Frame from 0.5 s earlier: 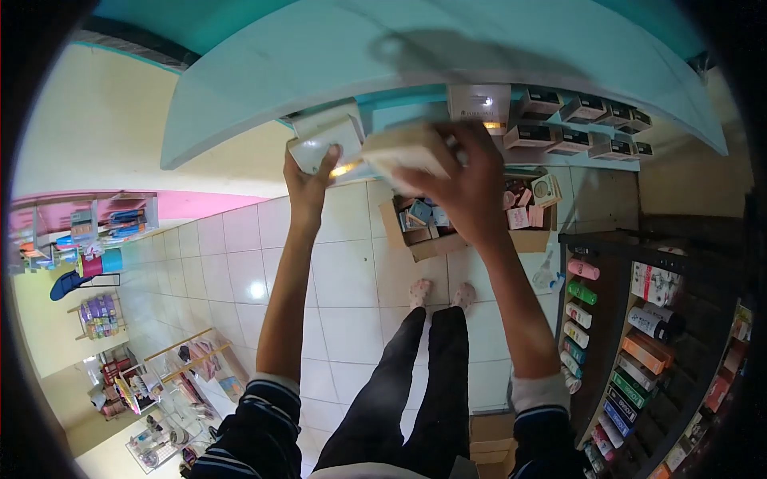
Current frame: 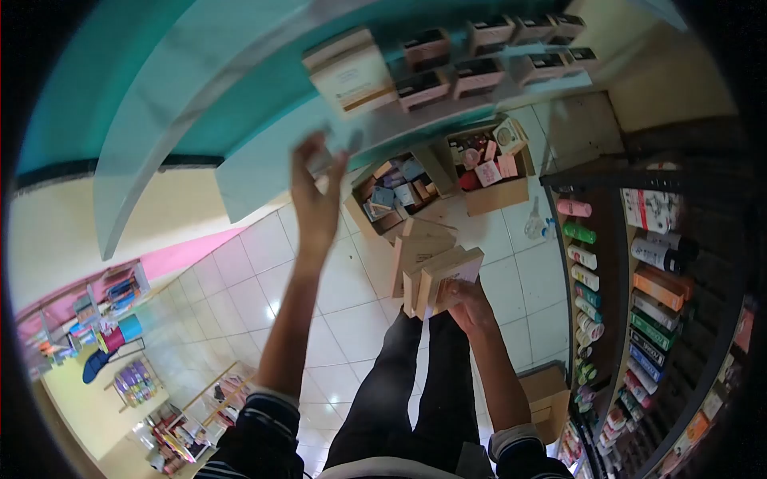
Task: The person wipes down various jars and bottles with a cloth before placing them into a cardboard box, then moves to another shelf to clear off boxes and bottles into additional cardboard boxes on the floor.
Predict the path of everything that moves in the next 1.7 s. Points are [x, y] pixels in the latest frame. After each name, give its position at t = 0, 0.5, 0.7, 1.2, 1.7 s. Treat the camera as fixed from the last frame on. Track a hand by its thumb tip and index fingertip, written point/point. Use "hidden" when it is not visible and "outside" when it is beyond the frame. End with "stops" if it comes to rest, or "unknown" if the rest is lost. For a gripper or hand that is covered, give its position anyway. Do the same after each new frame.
stack of cream cosmetic boxes: [424, 254] [492, 282] [492, 262] [419, 180] [422, 181]
white cosmetic box with gold stripe: [455, 279] [508, 305] [496, 281] [408, 190] [409, 192]
bunch of white boxes with gold stripe: [352, 74] [316, 115] [332, 213] [389, 212] [391, 207]
left hand: [344, 154]/[323, 141] [321, 122]/[299, 111] [339, 217]/[315, 206] [394, 213]/[377, 205] [400, 221]/[374, 205]
right hand: [447, 288]/[446, 252] [503, 306]/[505, 287] [493, 277]/[494, 267] [407, 193]/[418, 182] [406, 195]/[428, 176]

